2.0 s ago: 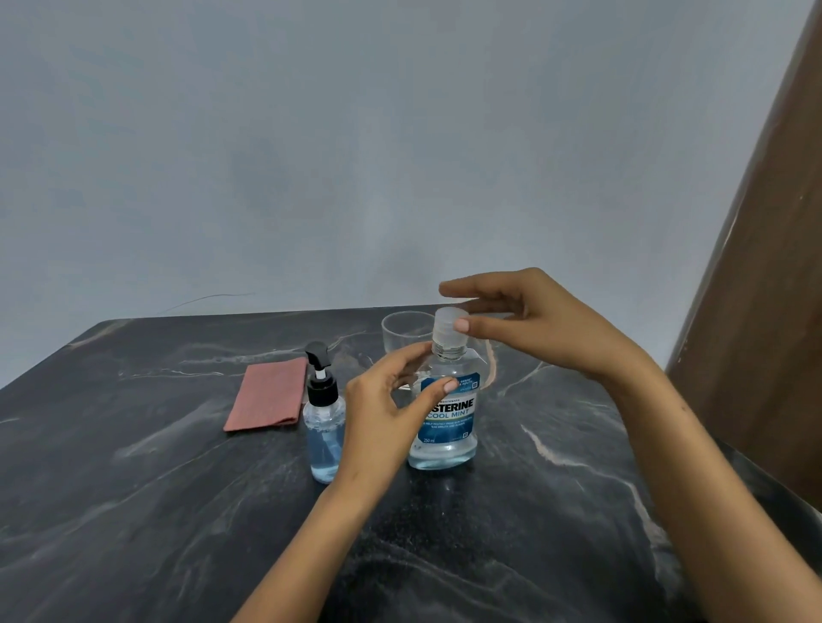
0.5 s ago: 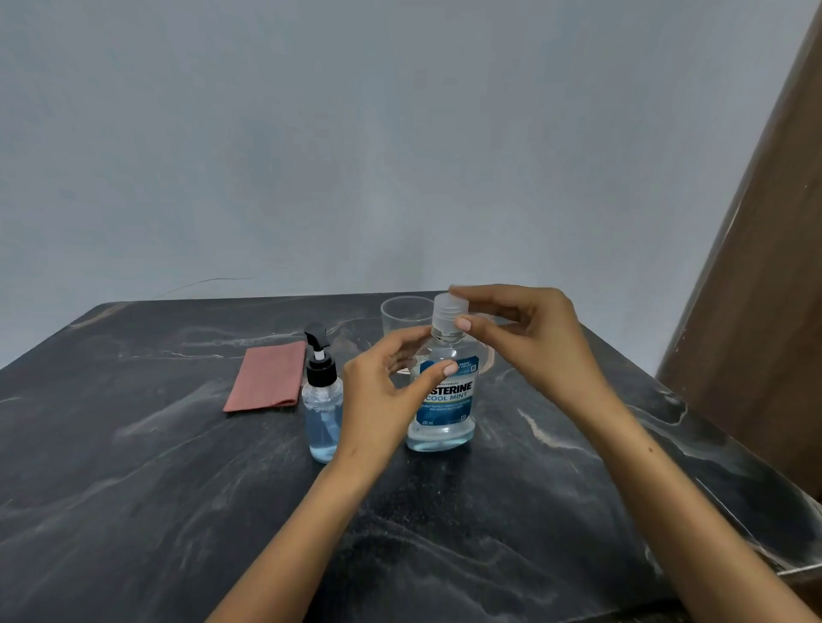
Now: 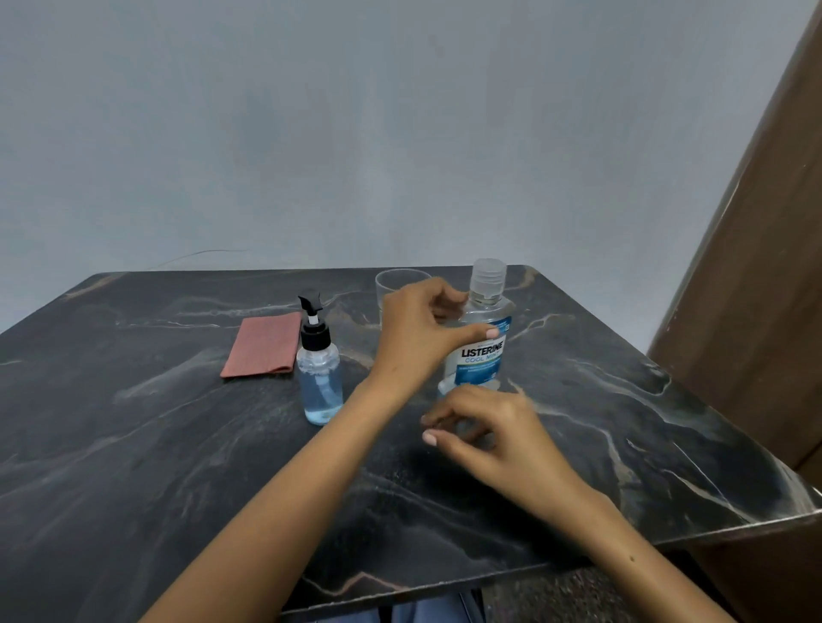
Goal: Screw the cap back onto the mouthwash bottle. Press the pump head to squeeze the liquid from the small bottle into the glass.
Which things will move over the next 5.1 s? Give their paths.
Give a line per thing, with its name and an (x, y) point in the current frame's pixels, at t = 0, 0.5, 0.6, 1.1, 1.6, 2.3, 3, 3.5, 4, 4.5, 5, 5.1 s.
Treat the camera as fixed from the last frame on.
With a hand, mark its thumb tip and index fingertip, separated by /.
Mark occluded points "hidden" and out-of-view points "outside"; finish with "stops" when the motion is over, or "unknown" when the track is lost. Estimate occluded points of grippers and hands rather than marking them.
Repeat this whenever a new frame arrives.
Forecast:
Listerine mouthwash bottle: (479, 344) (456, 333) stops
small pump bottle with black pump: (319, 367) (319, 367) (319, 367) (308, 367) (304, 373) (309, 381) (433, 395) stops
clear drinking glass: (398, 289) (398, 289) (398, 289) (398, 289) (369, 331) (381, 367) (383, 365) (372, 378) (360, 388) stops
left hand: (497, 335)/(469, 310) (365, 282)/(345, 245) (320, 296)/(286, 259) (345, 366)/(332, 335) (335, 371)/(322, 337) (336, 381)/(327, 349) (389, 371)/(334, 313) (396, 396)/(356, 334) (374, 413)/(360, 335) (370, 414)/(354, 342) stops
right hand: (425, 430)/(424, 424) (380, 396)/(370, 351) (368, 378)/(373, 315) (373, 302)/(429, 259) (356, 329)/(408, 268) (381, 394)/(417, 314) (425, 423)/(450, 366) (411, 416)/(446, 361) (426, 411)/(446, 342) (428, 402)/(462, 291) (425, 414)/(442, 297) (424, 412)/(445, 294)

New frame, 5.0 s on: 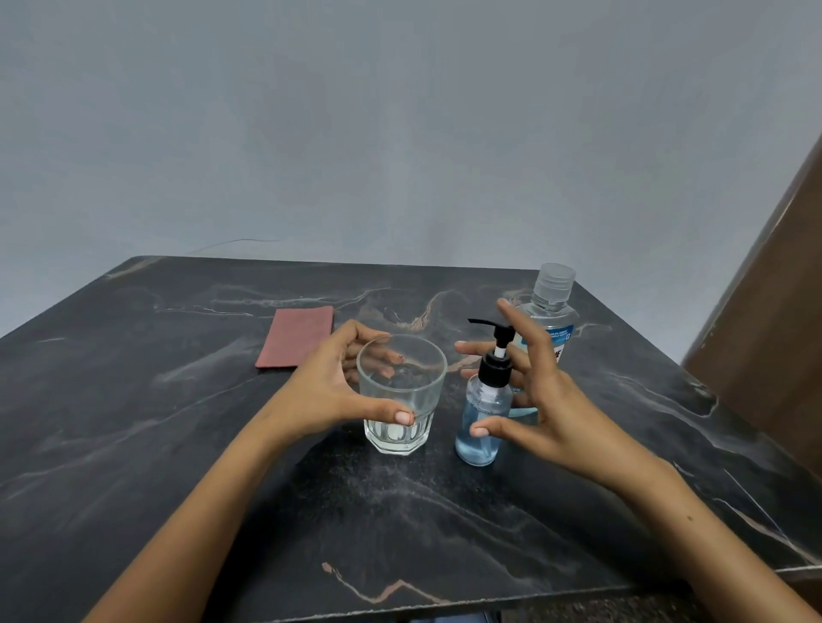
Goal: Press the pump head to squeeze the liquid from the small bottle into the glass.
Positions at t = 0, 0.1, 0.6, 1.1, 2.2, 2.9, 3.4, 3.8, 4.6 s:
right hand: (469, 421)/(495, 302) (469, 420)/(499, 299) (461, 415)/(485, 301) (474, 423)/(439, 311) (467, 424)/(421, 324) (463, 424)/(421, 333) (462, 429)/(422, 341) (459, 427)/(421, 324) (459, 423)/(427, 324)

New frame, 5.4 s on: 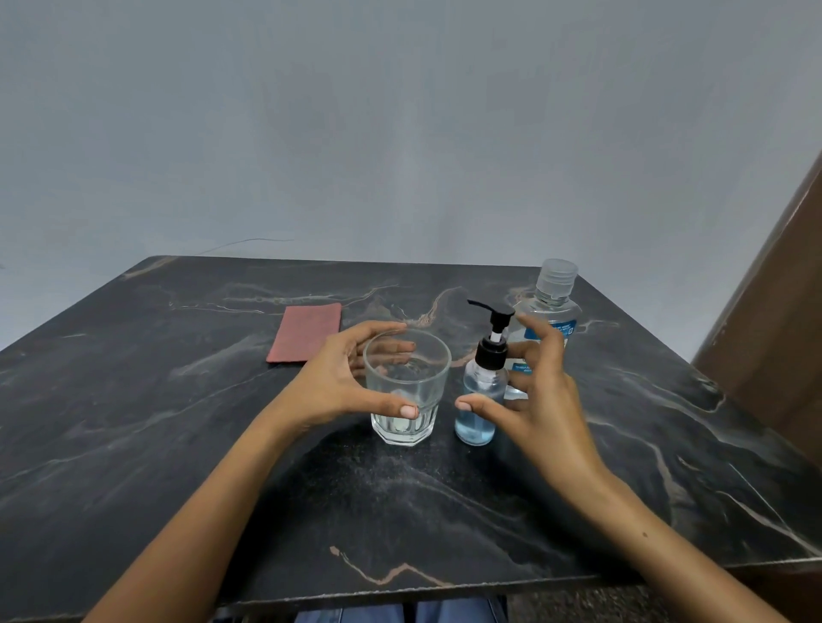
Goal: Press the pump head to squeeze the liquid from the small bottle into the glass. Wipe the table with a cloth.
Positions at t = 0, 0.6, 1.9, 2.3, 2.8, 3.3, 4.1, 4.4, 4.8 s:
Listerine mouthwash bottle: (542, 342) (542, 342) (542, 342) (538, 345) (488, 296) stops
clear mouthwash cap: (556, 277) (556, 277) (556, 277) (546, 273) (497, 239) stops
small pump bottle with black pump: (484, 384) (442, 350) (433, 296) stops
clear drinking glass: (406, 387) (379, 353) (375, 306) stops
folded pink cloth: (306, 333) (306, 333) (306, 333) (306, 333) (306, 333) (306, 333) (307, 324) (297, 319) (405, 350)
left hand: (417, 416)/(407, 331) (392, 375)/(376, 302) (383, 349)/(356, 307) (375, 352)/(357, 315) (362, 346)/(343, 317) (348, 337)/(329, 312) (282, 320)/(261, 310) (277, 317)/(266, 312) (319, 406)/(313, 381)
right hand: (453, 400)/(513, 313) (418, 359)/(454, 311) (495, 426)/(517, 399) (491, 378)/(564, 319) (456, 321)/(518, 286) (453, 319)/(521, 284) (293, 339)/(294, 341) (300, 317)/(289, 319) (439, 315)/(418, 314)

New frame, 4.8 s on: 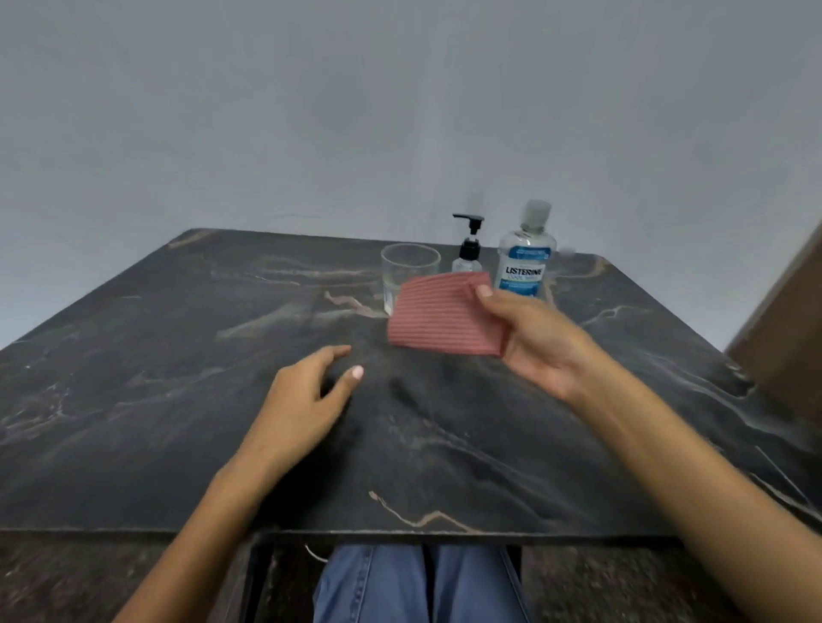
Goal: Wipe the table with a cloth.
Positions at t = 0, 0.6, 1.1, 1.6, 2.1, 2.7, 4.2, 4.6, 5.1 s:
folded pink cloth: (447, 315) (537, 374) (541, 392) (443, 375) (443, 353) (347, 351) (505, 331) (341, 279) (330, 305)
left hand: (357, 368)/(351, 346) (372, 409)/(362, 364) (367, 409)/(360, 365) (364, 407)/(362, 364) (365, 406)/(361, 362) (342, 407)/(324, 358) (370, 399)/(356, 362) (324, 344)/(307, 313) (341, 339)/(340, 306)
right hand: (475, 287)/(456, 285) (494, 386)/(525, 348) (529, 416)/(529, 372) (436, 403)/(436, 360) (438, 373)/(440, 339) (353, 376)/(346, 342) (512, 322)/(491, 316) (350, 267)/(349, 270) (342, 339)/(336, 314)

